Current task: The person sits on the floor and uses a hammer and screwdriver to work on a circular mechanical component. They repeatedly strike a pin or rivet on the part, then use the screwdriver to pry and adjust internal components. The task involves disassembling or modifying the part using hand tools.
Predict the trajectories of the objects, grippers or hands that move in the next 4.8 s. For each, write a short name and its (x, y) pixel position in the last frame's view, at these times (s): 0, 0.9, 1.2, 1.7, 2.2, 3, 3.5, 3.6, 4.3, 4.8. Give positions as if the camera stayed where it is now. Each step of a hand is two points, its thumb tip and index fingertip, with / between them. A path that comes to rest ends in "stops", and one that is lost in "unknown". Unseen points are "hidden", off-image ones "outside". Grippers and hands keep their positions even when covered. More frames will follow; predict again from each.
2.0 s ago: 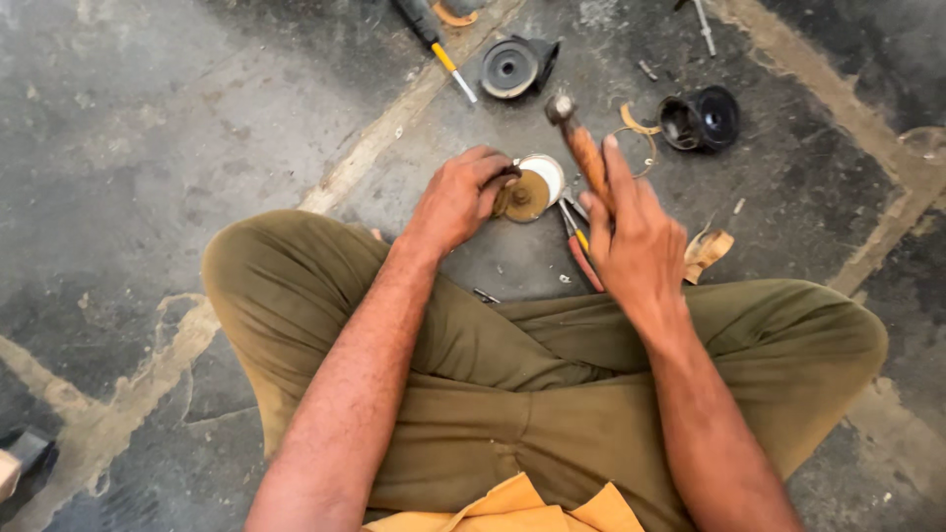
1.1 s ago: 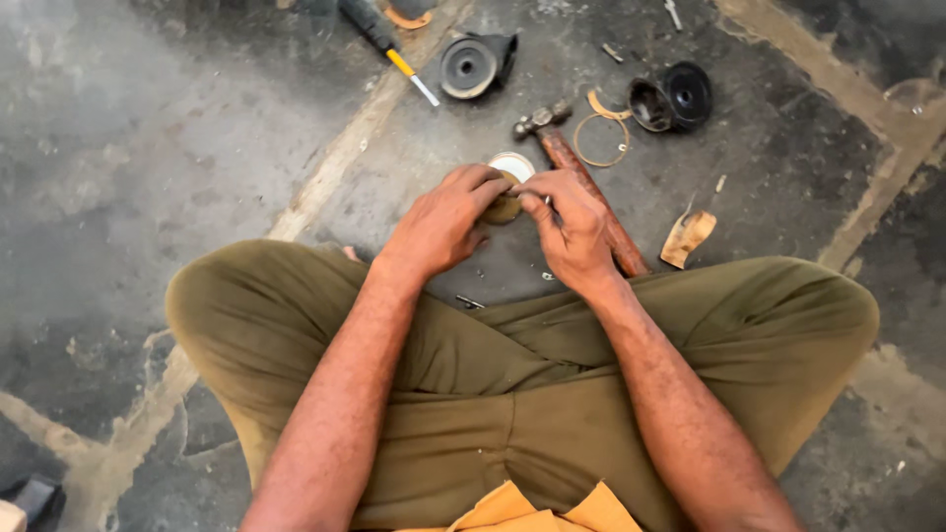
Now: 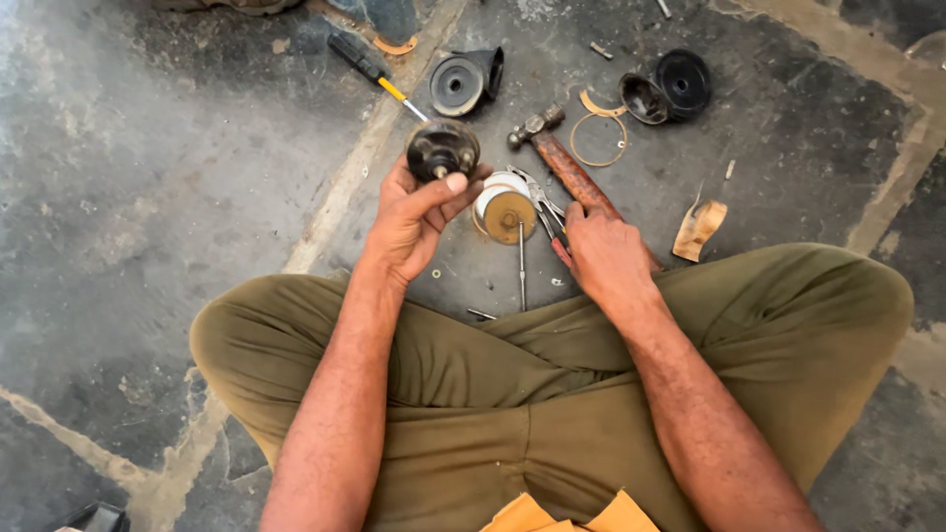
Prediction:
dark round metal component: (442, 152) (438, 148) (458, 162) (467, 165) (471, 163) (467, 173) (467, 182) (465, 183) (462, 186) (460, 190)
green-handled screwdriver with yellow sleeve: (551, 226) (574, 190) (509, 209) (509, 208) (517, 210) (517, 215) (512, 214) (513, 216) (517, 235) (509, 237)
left hand: (459, 179)/(452, 135) (465, 158)/(441, 135) (490, 177)/(463, 144) (493, 183)/(469, 145) (492, 175)/(467, 143) (485, 189)/(478, 151) (481, 197)/(475, 159) (479, 200)/(473, 167) (480, 204)/(475, 173) (475, 203)/(468, 173)
right hand: (557, 243)/(582, 224) (569, 200)/(572, 163) (512, 221)/(503, 186) (515, 215)/(501, 190) (525, 219)/(510, 210) (519, 222)/(508, 201) (523, 251)/(511, 203) (516, 246)/(513, 208) (526, 220)/(502, 210) (516, 221)/(494, 214)

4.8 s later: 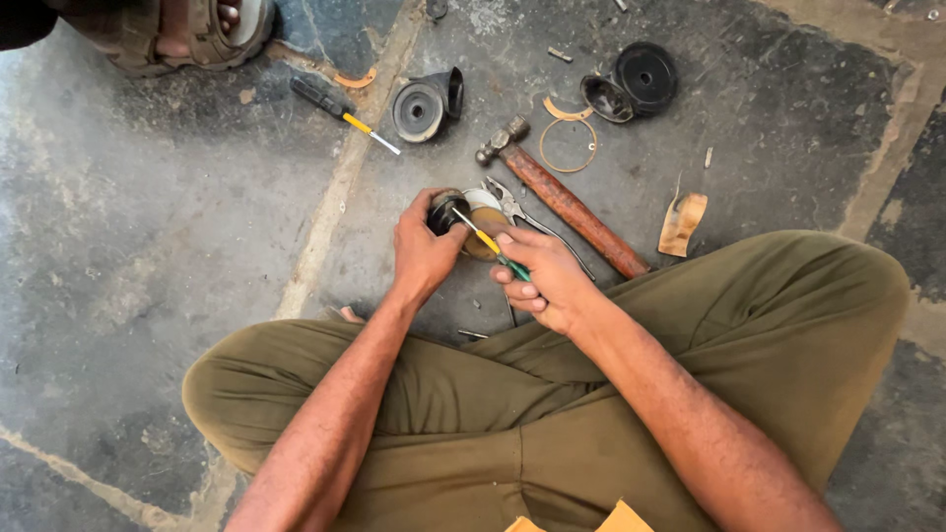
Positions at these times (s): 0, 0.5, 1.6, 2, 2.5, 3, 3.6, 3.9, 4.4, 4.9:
green-handled screwdriver with yellow sleeve: (500, 254) (484, 233) (533, 192) (499, 220) (491, 250) (499, 248) (507, 263) (501, 260) (491, 253) (509, 264)
left hand: (462, 224)/(452, 194) (458, 220)/(447, 192) (428, 179)/(447, 179) (471, 212)/(441, 194) (472, 218)/(459, 196) (474, 222)/(462, 203) (476, 225)/(462, 207) (471, 232)/(462, 209) stops
right hand: (503, 238)/(483, 232) (486, 254)/(475, 225) (530, 209)/(526, 175) (500, 232)/(489, 198) (496, 257)/(481, 232) (503, 266)/(495, 238) (517, 261)/(498, 245) (497, 266)/(486, 232) (510, 292)/(490, 241) (517, 289)/(489, 243)

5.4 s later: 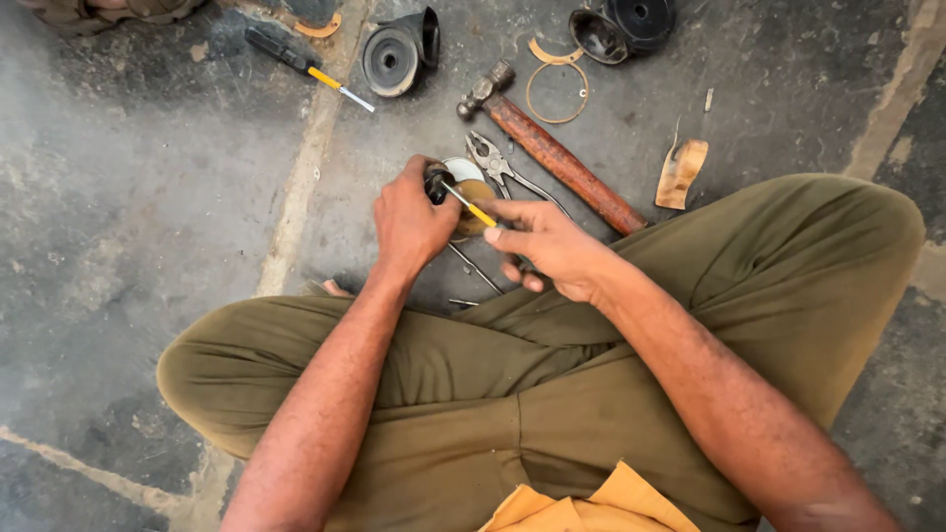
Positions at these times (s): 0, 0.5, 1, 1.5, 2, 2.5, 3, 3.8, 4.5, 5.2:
dark round metal component: (438, 182) (442, 186) (443, 187) (439, 180) (393, 164) (297, 145) (293, 137) (276, 113) (359, 120) (318, 125)
green-handled screwdriver with yellow sleeve: (492, 225) (500, 232) (494, 226) (490, 214) (547, 171) (568, 167) stops
black-handled screwdriver with yellow sleeve: (310, 69) (310, 69) (310, 69) (310, 69) (310, 69) (310, 69) (303, 61) (420, 169) (445, 181) (451, 153)
left hand: (453, 191)/(438, 171) (453, 194)/(441, 173) (452, 201)/(440, 172) (451, 194)/(435, 166) (413, 176)/(391, 160) (247, 143)/(279, 134) (248, 147)/(277, 129) (232, 125)/(278, 109) (327, 123)/(358, 120) (303, 125)/(320, 124)
right hand: (491, 238)/(472, 211) (499, 222)/(476, 205) (493, 233)/(474, 203) (504, 234)/(469, 195) (533, 192)/(543, 161) (382, 125)/(344, 86) (358, 112)/(353, 82) (436, 184)/(440, 180) (449, 195)/(461, 189) (515, 126)/(496, 135)

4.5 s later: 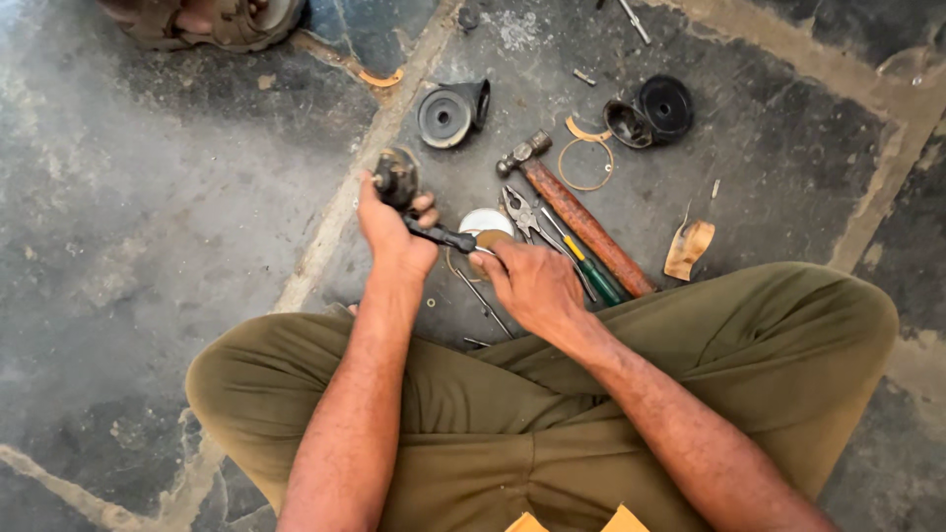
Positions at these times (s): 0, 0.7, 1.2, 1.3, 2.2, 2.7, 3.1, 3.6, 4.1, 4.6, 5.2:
dark round metal component: (395, 177) (355, 175) (375, 176) (373, 181) (475, 178) (473, 188) (472, 190) (477, 196) stops
black-handled screwdriver with yellow sleeve: (470, 244) (480, 221) (499, 219) (496, 219) (613, 192) (536, 240) (528, 242) (530, 250) (519, 239) (533, 247) (530, 239)
left hand: (365, 175)/(394, 177) (340, 172)/(358, 175) (365, 171)/(381, 175) (361, 176)/(378, 181) (462, 145)/(471, 161) (500, 201)/(473, 176) (498, 198)/(473, 182) (494, 202)/(478, 185) (486, 207)/(474, 185) (490, 201)/(473, 183) (479, 206)/(470, 181)
right hand: (477, 257)/(486, 254) (548, 209)/(527, 212) (571, 195)/(548, 213) (560, 202)/(538, 216) (613, 165)/(603, 173) (533, 252)/(527, 223) (528, 254)/(520, 223) (541, 237)/(516, 230) (523, 264)/(518, 230) (547, 252)/(522, 227) (526, 252)/(520, 225)

